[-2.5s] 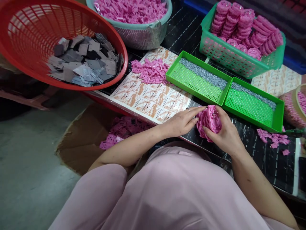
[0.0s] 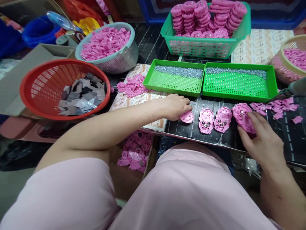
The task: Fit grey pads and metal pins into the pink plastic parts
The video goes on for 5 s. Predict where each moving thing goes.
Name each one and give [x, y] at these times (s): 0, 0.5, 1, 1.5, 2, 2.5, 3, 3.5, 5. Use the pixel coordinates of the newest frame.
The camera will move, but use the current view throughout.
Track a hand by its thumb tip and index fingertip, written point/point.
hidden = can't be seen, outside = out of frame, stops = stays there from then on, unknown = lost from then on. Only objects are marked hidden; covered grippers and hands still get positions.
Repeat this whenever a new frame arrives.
pink plastic face-shaped shell: hidden hidden [173, 113] [167, 117] stops
pink plastic face-shaped shell: [187, 115] [186, 115] [184, 118] [179, 117] stops
pink plastic face-shaped shell: [223, 119] [223, 119] [223, 119] [223, 119] [207, 114] [202, 114] stops
pink plastic face-shaped shell: hidden hidden hidden [223, 127] [227, 130] [227, 125] [222, 113] stops
pink plastic face-shaped shell: hidden hidden hidden hidden hidden [240, 121] [244, 127] [256, 126] [231, 127]
pink plastic face-shaped shell: [244, 118] [228, 115] [224, 117] [231, 117] [240, 121] [267, 127] [268, 135] [280, 138] [247, 130]
left hand: [181, 116]/[188, 112] [193, 114]/[188, 95] [179, 116]/[170, 101] [173, 110]/[167, 98] [228, 143]/[226, 119] [229, 135]/[234, 116] [237, 132]/[248, 121] [257, 137]/[258, 117] [233, 141]/[239, 124]
right hand: [239, 127]/[246, 110] [227, 125]/[232, 110] [222, 127]/[228, 113] [228, 126]/[234, 112] [238, 131]/[242, 118] [261, 133]/[268, 123] [261, 143]/[270, 132] [289, 149]/[281, 135] [252, 120]/[246, 112]

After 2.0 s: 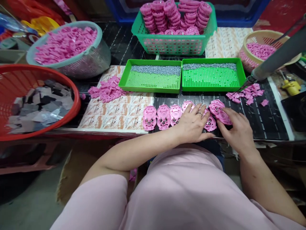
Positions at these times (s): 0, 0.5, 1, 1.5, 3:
pink plastic face-shaped shell: [209, 121] [209, 117] [202, 106] stops
pink plastic face-shaped shell: hidden [220, 111] [224, 116] [234, 114] [213, 118]
pink plastic face-shaped shell: [219, 111] [243, 113] [246, 120] [255, 121] [227, 119]
left hand: [213, 134]/[208, 111] [213, 126]/[215, 107] [219, 122]/[227, 111] [236, 124]/[235, 105] [216, 131]/[220, 114]
right hand: [219, 120]/[221, 108] [239, 120]/[243, 109] [241, 129]/[247, 117] [263, 130]/[255, 119] [229, 109]/[225, 102]

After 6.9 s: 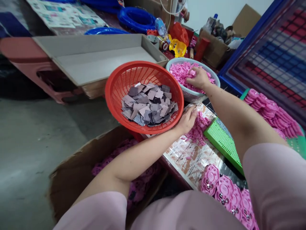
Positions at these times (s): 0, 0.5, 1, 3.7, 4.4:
handful of small pink plastic pieces: [192, 74] [212, 99] [201, 109] [193, 119] [193, 119]
left hand: [196, 109]/[197, 106] [196, 107]/[195, 103] [195, 132]/[189, 117] [210, 176]/[212, 163] [207, 151]/[208, 147]
right hand: [187, 79]/[189, 72] [201, 100]/[202, 96] [194, 111]/[194, 108] unknown

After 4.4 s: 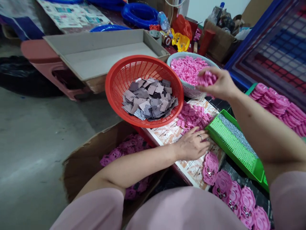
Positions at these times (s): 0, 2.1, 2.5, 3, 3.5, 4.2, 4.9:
handful of small pink plastic pieces: hidden hidden [200, 66] [212, 68] [288, 159] outside outside
left hand: [208, 147]/[209, 144] [204, 145]/[202, 145] [204, 146]/[202, 145] [204, 144]/[200, 145] [201, 143]/[203, 144] [206, 139]/[207, 136] [209, 172]/[206, 164]

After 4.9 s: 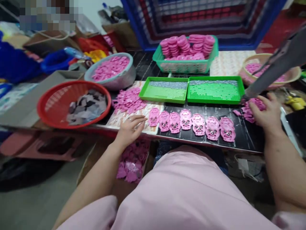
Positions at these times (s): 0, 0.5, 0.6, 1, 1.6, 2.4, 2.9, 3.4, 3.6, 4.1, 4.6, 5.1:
pink plastic face-shaped shell: [186, 119] [186, 119] [186, 119] [186, 119] [184, 120] [177, 124] stops
handful of small pink plastic pieces: [256, 107] [244, 114] stops
dark grey square pad: hidden hidden hidden hidden hidden hidden hidden hidden hidden [97, 91] [159, 112] [164, 107]
grey square pad: hidden hidden hidden hidden hidden hidden hidden hidden hidden [99, 99] [157, 116] [140, 116]
left hand: [143, 122]/[147, 120] [157, 127]/[157, 116] [156, 128]/[157, 118] [169, 132]/[168, 118] [170, 134]/[171, 119] [136, 110]/[139, 109] [108, 107]/[104, 105] [104, 104]/[103, 100] [106, 101]/[104, 98] [100, 96]/[102, 98] [156, 117]/[159, 118] [138, 116]/[143, 118]

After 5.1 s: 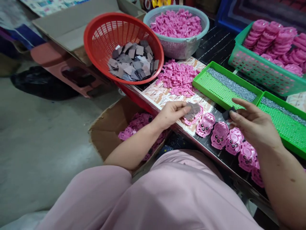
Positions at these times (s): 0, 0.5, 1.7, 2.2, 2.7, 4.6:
dark grey square pad: [228, 115] [194, 115] hidden [192, 114] stops
grey square pad: [194, 109] [177, 108] [205, 128] hidden hidden [201, 127]
grey square pad: [189, 116] [174, 114] [194, 116] [221, 137] [235, 140] [217, 138]
grey square pad: hidden hidden [189, 122] [210, 142] [212, 140] [233, 143]
left hand: [197, 109]/[193, 111] [178, 109]/[178, 108] [197, 119]/[196, 118] [225, 140]/[216, 143] [221, 147]/[223, 138] [150, 53]/[139, 52]
right hand: [229, 114]/[229, 104] [196, 115]/[197, 114] [209, 126]/[208, 126] [224, 147]/[222, 130] [234, 140]/[232, 140] [241, 144]/[238, 144]

